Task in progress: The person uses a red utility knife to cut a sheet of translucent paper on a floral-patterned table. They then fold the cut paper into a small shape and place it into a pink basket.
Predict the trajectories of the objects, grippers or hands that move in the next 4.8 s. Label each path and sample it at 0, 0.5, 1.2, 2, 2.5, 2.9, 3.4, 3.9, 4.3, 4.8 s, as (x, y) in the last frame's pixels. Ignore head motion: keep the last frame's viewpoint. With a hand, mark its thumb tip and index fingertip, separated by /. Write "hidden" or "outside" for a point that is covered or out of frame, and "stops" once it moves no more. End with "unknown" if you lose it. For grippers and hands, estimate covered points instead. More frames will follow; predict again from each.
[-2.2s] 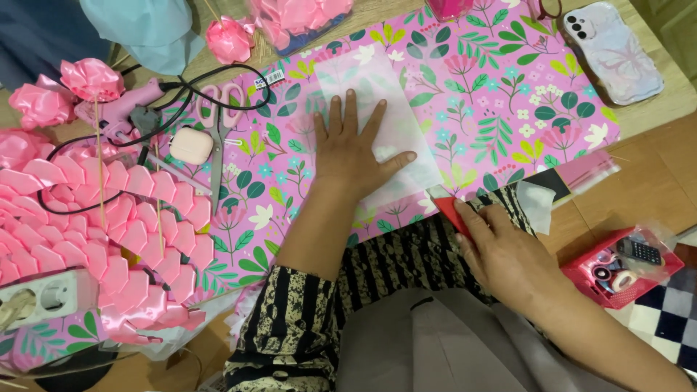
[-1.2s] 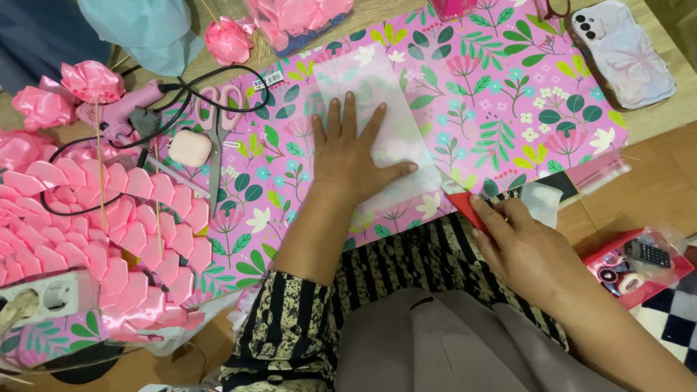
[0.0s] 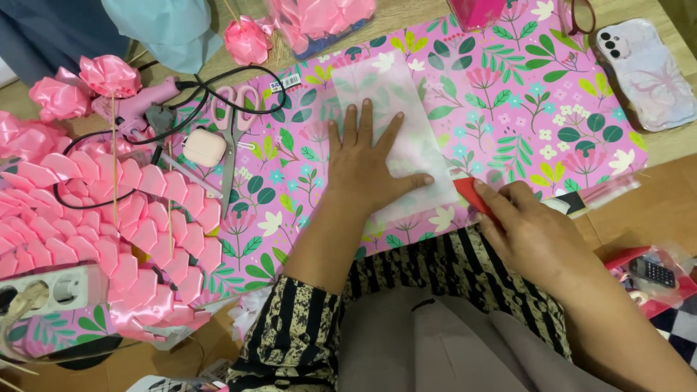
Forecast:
red utility knife: (469, 191) (460, 178) (458, 167) (453, 144) (439, 101) (447, 55) (485, 89) stops
translucent white paper: (399, 137) (399, 137) (399, 137) (399, 137) (399, 137) (399, 137) (397, 143) (399, 168) (406, 178) (409, 182)
left hand: (432, 178)/(401, 114) (433, 179)/(401, 113) (433, 179)/(399, 113) (432, 179)/(399, 115) (431, 180)/(397, 114) (431, 176)/(395, 115) (418, 160)/(396, 114) (397, 259)/(401, 209) (398, 262)/(406, 253) (399, 229)/(386, 197)
right hand: (480, 222)/(479, 180) (463, 209)/(464, 167) (462, 196)/(462, 154) (462, 170)/(463, 131) (442, 120)/(445, 87) (455, 81)/(458, 46) (439, 181)/(433, 131) (453, 234)/(443, 217) (473, 250)/(454, 245) (465, 207)/(456, 202)

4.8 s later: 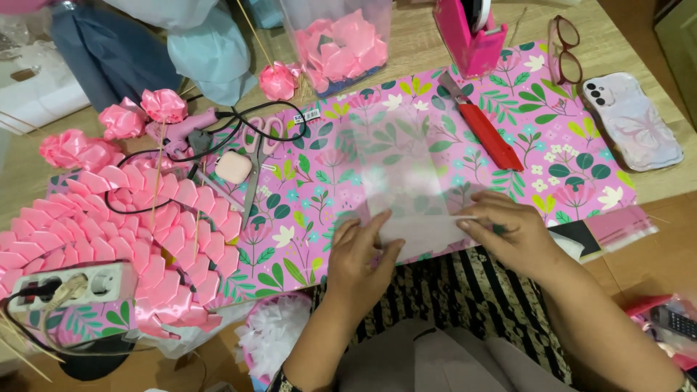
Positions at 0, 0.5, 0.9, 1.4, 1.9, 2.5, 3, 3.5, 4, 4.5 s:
translucent white paper: (412, 201) (405, 195) (408, 197) (404, 200) (408, 199) (407, 196) (405, 199) (404, 197) (383, 215) (401, 192)
left hand: (399, 241)/(388, 211) (378, 206)/(349, 175) (380, 207)/(358, 177) (376, 204)/(364, 186) (406, 217)/(397, 189) (404, 219)/(392, 189) (381, 243)/(376, 218) (381, 237)/(387, 232) (387, 260)/(364, 238) (399, 240)/(378, 206)
right hand: (460, 224)/(452, 219) (429, 182)/(426, 148) (429, 181)/(424, 154) (425, 177)/(423, 173) (429, 176)/(426, 167) (422, 296)/(434, 223) (429, 283)/(439, 221) (418, 268)/(421, 230) (415, 205)/(415, 194) (432, 174)/(435, 154)

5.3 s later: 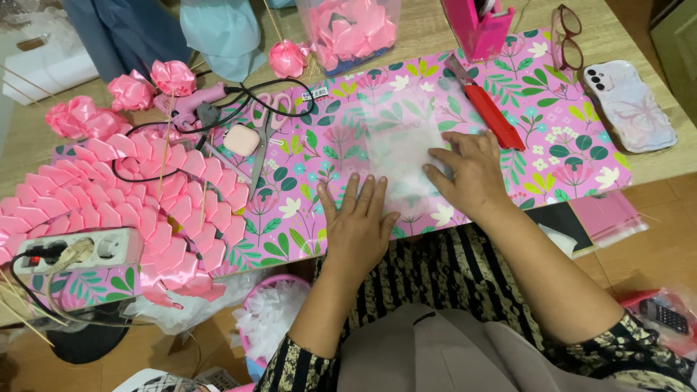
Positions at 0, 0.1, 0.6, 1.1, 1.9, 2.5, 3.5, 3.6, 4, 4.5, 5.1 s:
red utility knife: (487, 108) (487, 108) (487, 108) (487, 108) (487, 108) (487, 108) (487, 108) (487, 108) (487, 108) (487, 108) (503, 203)
translucent white paper: (405, 167) (405, 167) (407, 167) (406, 164) (408, 159) (406, 159) (411, 160) (412, 159) (414, 156) (426, 163) (422, 165)
left hand: (400, 212)/(384, 178) (401, 212)/(385, 179) (404, 218)/(395, 190) (401, 219)/(396, 196) (402, 197)/(398, 184) (400, 193)/(396, 181) (414, 172)/(399, 143) (413, 171)/(399, 143) (412, 170)/(397, 143) (414, 169)/(398, 144) (412, 172)/(406, 143)
right hand: (427, 166)/(431, 153) (427, 167)/(431, 151) (427, 164)/(435, 147) (425, 165)/(433, 146) (419, 166)/(431, 145) (419, 170)/(430, 147) (396, 189)/(414, 143) (400, 178)/(417, 136) (403, 168)/(427, 118) (448, 140)/(477, 93) (509, 231)/(511, 194)

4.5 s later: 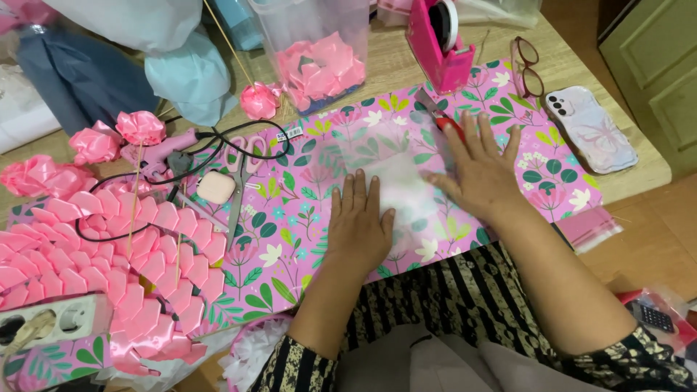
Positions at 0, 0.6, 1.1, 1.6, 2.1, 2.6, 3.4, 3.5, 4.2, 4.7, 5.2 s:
red utility knife: (450, 128) (482, 236) (481, 265) (463, 246) (462, 237) (452, 233) (455, 230) (451, 228) (449, 216) (454, 216) (450, 204)
left hand: (391, 208)/(374, 181) (391, 209)/(382, 180) (390, 209)/(382, 179) (396, 210)/(383, 178) (396, 210)/(382, 177) (397, 209)/(389, 179) stops
right hand: (422, 175)/(446, 126) (491, 262)/(489, 226) (494, 292)/(491, 259) (474, 274)/(472, 243) (472, 263)/(470, 232) (460, 260)/(460, 231) (465, 255)/(464, 226) (461, 255)/(460, 223) (457, 239)/(455, 211) (458, 238)/(459, 211) (450, 224)/(451, 198)

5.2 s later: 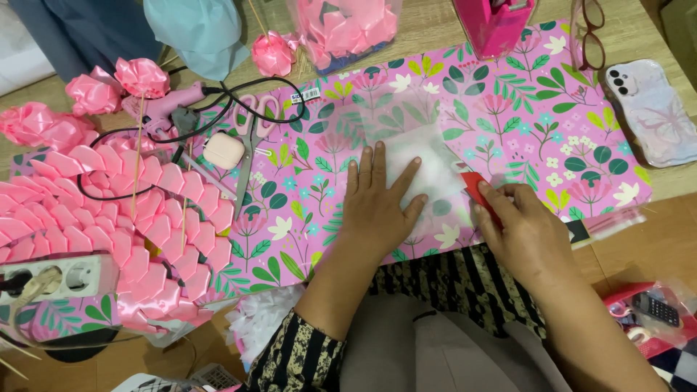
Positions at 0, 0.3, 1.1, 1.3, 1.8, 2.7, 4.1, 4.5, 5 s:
red utility knife: (477, 188) (477, 144) (454, 173) (453, 168) stops
translucent white paper: (425, 172) (426, 173) (389, 140) (411, 98) (379, 60) (395, 85) (410, 50) (399, 60) (390, 67)
left hand: (423, 195)/(417, 158) (425, 192)/(417, 161) (359, 151)/(366, 138) (371, 103)/(398, 99) (382, 80)/(382, 67) (384, 104)/(370, 60) (329, 91)/(358, 42) (394, 79)/(396, 65) (392, 83)/(389, 75)
right hand: (477, 212)/(482, 184) (482, 165)/(487, 143) (447, 162)/(449, 118) (440, 107)/(427, 75) (393, 71)/(402, 58) (396, 90)/(386, 74) (423, 66)/(418, 57) (402, 75)/(399, 62) (398, 87)/(395, 75)

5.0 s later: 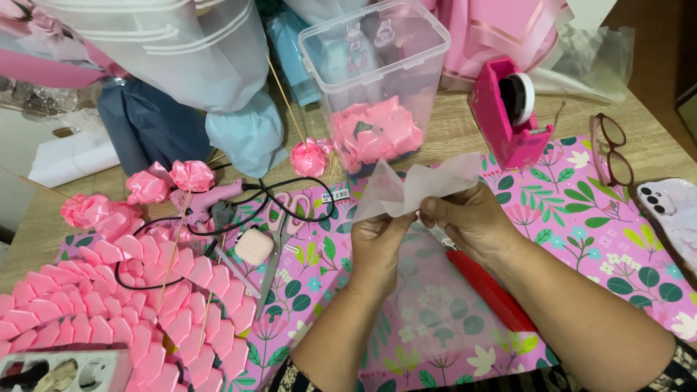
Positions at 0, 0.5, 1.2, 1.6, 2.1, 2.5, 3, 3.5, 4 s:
translucent white paper: (414, 187) (410, 188) (416, 196) (407, 192) (403, 196) (404, 204) (396, 198) (400, 204) (418, 217)
left hand: (416, 205)/(413, 196) (420, 208)/(415, 200) (419, 209)/(412, 205) (409, 207)/(406, 198) (416, 208)/(409, 199) (410, 208)/(404, 215) (404, 210)/(405, 211) (407, 207)/(400, 201) (415, 217)/(409, 220)
right hand: (422, 204)/(419, 192) (420, 204)/(419, 198) (419, 199)/(417, 194) (417, 207)/(421, 193) (417, 207)/(415, 197) (412, 201)/(413, 200) (409, 205)/(405, 203) (413, 209)/(418, 202) (414, 222)/(417, 208)

